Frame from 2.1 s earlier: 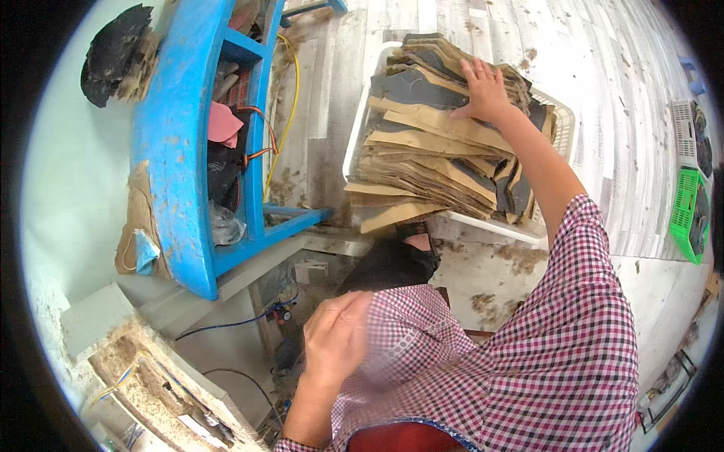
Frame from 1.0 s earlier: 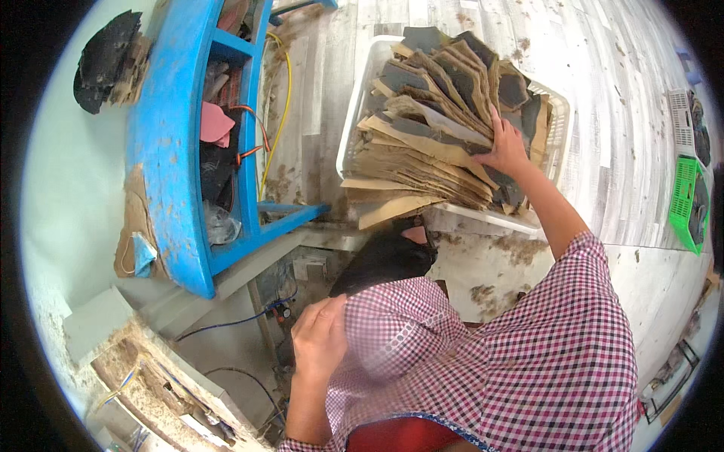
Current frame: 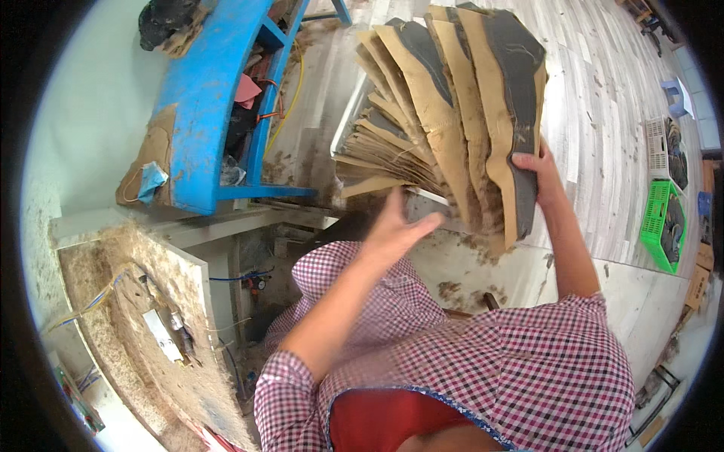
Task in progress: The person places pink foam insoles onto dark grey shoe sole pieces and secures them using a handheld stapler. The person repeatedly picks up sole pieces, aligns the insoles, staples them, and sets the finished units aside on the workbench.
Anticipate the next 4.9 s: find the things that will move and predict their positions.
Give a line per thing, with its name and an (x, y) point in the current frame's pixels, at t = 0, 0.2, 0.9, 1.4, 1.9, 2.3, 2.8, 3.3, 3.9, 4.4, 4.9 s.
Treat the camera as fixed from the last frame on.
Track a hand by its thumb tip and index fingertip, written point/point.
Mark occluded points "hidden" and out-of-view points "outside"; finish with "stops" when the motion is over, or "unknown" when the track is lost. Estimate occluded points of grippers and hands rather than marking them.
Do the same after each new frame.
stack of grey and tan shoe pieces: (469, 113) (491, 137) (488, 221) (454, 250) (493, 203) (73, 255) (129, 397) (113, 376) (102, 348) (79, 314) (79, 314)
stack of grey and tan shoe pieces: (382, 160) (382, 160) (382, 160) (382, 160) (382, 160) (382, 160) (382, 160) (382, 160) (382, 160) (382, 160) (374, 97)
left hand: (438, 219)/(408, 183) (513, 213)/(501, 176) (495, 224)/(489, 216) (450, 267)/(444, 262) (483, 263)/(441, 221) outside/(145, 398) (127, 394)/(125, 373) (144, 417)/(110, 406) (141, 396)/(117, 381) (145, 343)/(127, 325) (331, 100)/(329, 116)
right hand: (516, 158)/(513, 129) (529, 192)/(523, 173) (522, 227)/(507, 225) (466, 275)/(452, 274) (535, 238)/(511, 221) (124, 413)/(60, 310) unknown

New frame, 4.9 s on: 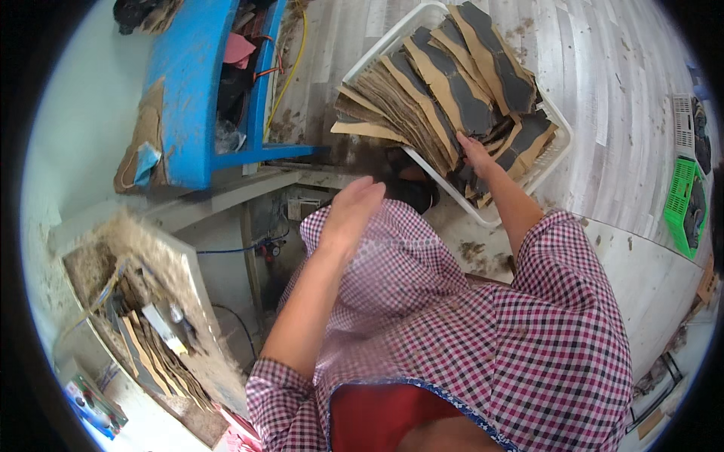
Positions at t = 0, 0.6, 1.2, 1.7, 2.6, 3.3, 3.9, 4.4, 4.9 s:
stack of grey and tan shoe pieces: (398, 111) (395, 115) (392, 112) (394, 139) (619, 190) (681, 218) (540, 201) (443, 205) (424, 197)
left hand: (382, 188)/(372, 180) (408, 128)/(402, 135) (403, 121)/(384, 113) (388, 142)/(359, 124) (469, 210)/(420, 129) (307, 228)/(281, 195) (338, 248)/(320, 212) (450, 267)/(477, 228) (423, 226)/(414, 193)
right hand: (457, 134)/(464, 140) (438, 138)/(428, 150) (422, 139)/(417, 149) (431, 149)/(414, 155) (653, 195)/(653, 167) (693, 179)/(686, 156) (530, 203)/(521, 194) (496, 234)/(495, 213) (459, 221)/(483, 156)

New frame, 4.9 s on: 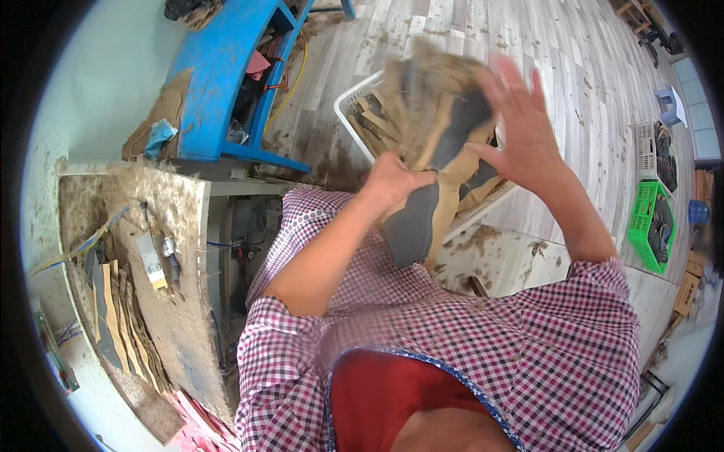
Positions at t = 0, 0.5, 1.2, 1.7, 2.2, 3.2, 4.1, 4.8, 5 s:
stack of grey and tan shoe pieces: (432, 158) (438, 156) (513, 167) (532, 180) (406, 96) (146, 295) (210, 329) (179, 342) (179, 342)
metal glue spray gun with hose: (156, 258) (156, 258) (156, 258) (156, 258) (156, 258) (156, 258) (156, 258) (132, 288) (140, 388)
grey and tan shoe piece: hidden hidden hidden hidden hidden (155, 301) (212, 341) (175, 314) (175, 314)
left hand: (436, 175)/(423, 157) (440, 163)/(414, 138) (362, 186)/(354, 176) (382, 202)/(376, 183) (370, 298)/(273, 178) (137, 342)/(96, 311) (179, 409)/(153, 369) (167, 396)/(155, 395) (175, 383)/(162, 386)
right hand: (469, 156)/(481, 88) (444, 190)/(423, 180) (523, 168)/(519, 166) (528, 198)/(514, 193) (386, 238)/(378, 184) (162, 402)/(143, 389) (160, 207)/(177, 198) (120, 227)/(123, 172) (130, 374)/(97, 328)

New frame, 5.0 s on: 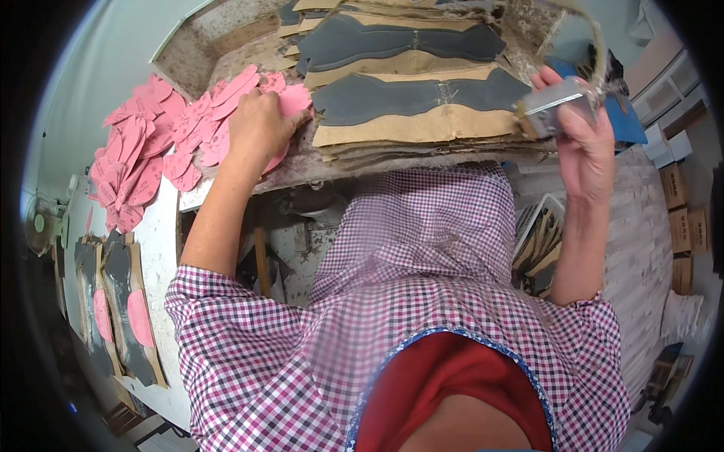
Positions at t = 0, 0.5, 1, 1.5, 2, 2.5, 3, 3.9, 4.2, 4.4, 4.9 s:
metal glue spray gun with hose: (557, 110) (540, 84) (514, 79) (568, 103) (581, 123) (592, 135) (589, 133) (501, 88) (573, 108) (590, 103) (553, 57)
pink half-round foam piece: (292, 101) (284, 89) (289, 82) (281, 73) (248, 60) (515, 108) (504, 121) (475, 121) (504, 111) stops
grey and tan shoe piece: (421, 106) (421, 106) (421, 106) (421, 106) (421, 106) (421, 106) (421, 106) (418, 102) (434, 96) (439, 95) (443, 101)
left hand: (302, 116)/(272, 98) (274, 117)/(247, 95) (287, 112)/(259, 95) (279, 104)/(247, 82) (226, 71)/(226, 63) (473, 101)/(461, 93) (465, 115)/(450, 96) (369, 86)/(344, 72) (383, 77)/(366, 66) (380, 74)/(367, 51) (389, 92)/(386, 66)
right hand: (572, 108)/(572, 74) (528, 92)/(552, 64) (501, 93)/(528, 57) (576, 101)/(584, 82) (591, 122)/(593, 105) (606, 132)/(600, 114) (603, 129)/(598, 113) (495, 94)/(521, 61) (562, 105)/(581, 86) (582, 102)/(599, 85) (535, 52)/(551, 38)

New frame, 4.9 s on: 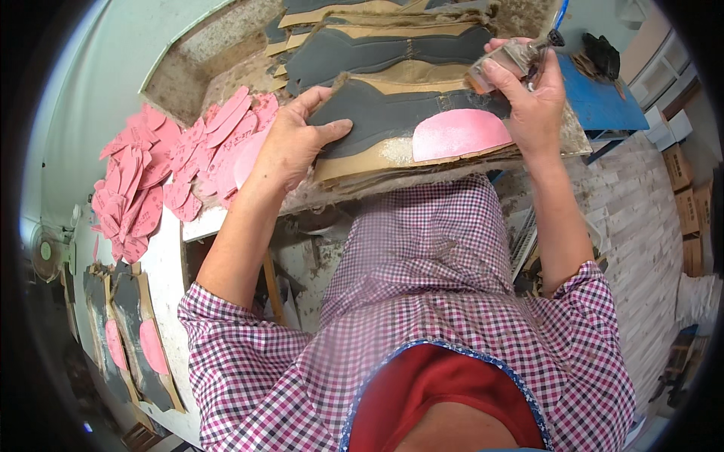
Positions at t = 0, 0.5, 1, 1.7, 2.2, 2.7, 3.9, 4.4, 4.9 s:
metal glue spray gun with hose: (509, 64) (459, 56) (517, 79) (579, 97) (538, 130) (579, 106) (547, 95) (523, 97) (522, 101)
pink half-round foam piece: (459, 134) (446, 135) (461, 137) (464, 113) hidden hidden (404, 66) (149, 301) (157, 339)
grey and tan shoe piece: (413, 120) (412, 122) (416, 124) (421, 87) (436, 126) (447, 122) (377, 61) (135, 303) (146, 331)
left hand: (354, 124)/(351, 97) (355, 125)/(353, 98) (352, 135)/(353, 101) (355, 77)/(347, 46) (357, 169)/(388, 154) (375, 172)/(383, 161) (330, 98)/(324, 81) (154, 364)/(150, 359) (171, 237)/(169, 228)
right hand: (489, 63)/(507, 45) (440, 59)/(464, 32) (506, 78)/(525, 57) (588, 98)/(608, 79) (543, 138)/(561, 96) (564, 97)/(580, 86) (571, 95)/(550, 73) (543, 89)/(525, 76) (540, 90)/(523, 78)

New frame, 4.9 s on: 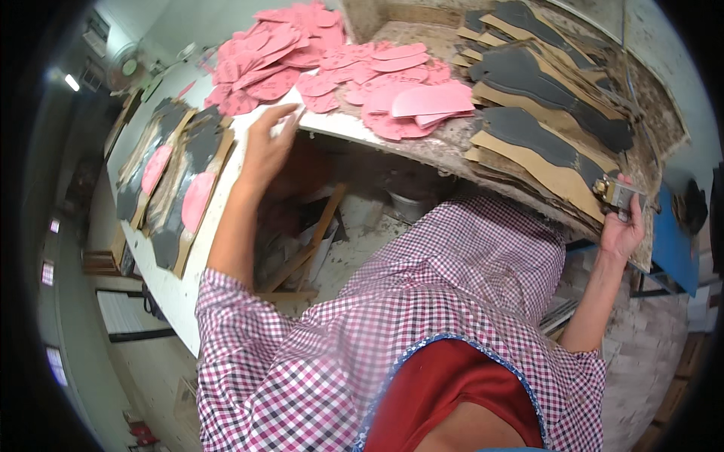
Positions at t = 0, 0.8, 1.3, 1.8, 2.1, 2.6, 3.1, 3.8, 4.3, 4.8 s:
metal glue spray gun with hose: (619, 194) (628, 203) (627, 202) (636, 229) (628, 221) (630, 225) (635, 226) (622, 209) (639, 174) (588, 124)
pink half-round foam piece: (432, 101) (420, 93) (530, 125) (549, 151) (552, 154) (554, 184) (554, 184) (555, 185) (561, 189) (548, 184)
left hand: (288, 119)/(289, 111) (412, 88)/(405, 83) (519, 114)/(510, 108) (550, 144)/(542, 135) (548, 142)/(541, 133) (555, 172)/(551, 164) (539, 144)/(530, 112) (499, 124)/(491, 111) (503, 127)/(496, 114) (499, 138)/(502, 122)
right hand: (635, 194)/(627, 178) (616, 198)/(639, 188) (625, 200)/(647, 193) (642, 229)/(658, 223) (632, 222)/(648, 216) (636, 226)/(650, 220) (632, 220)/(650, 216) (614, 203)/(635, 197) (627, 164)/(644, 162) (575, 120)/(601, 113)

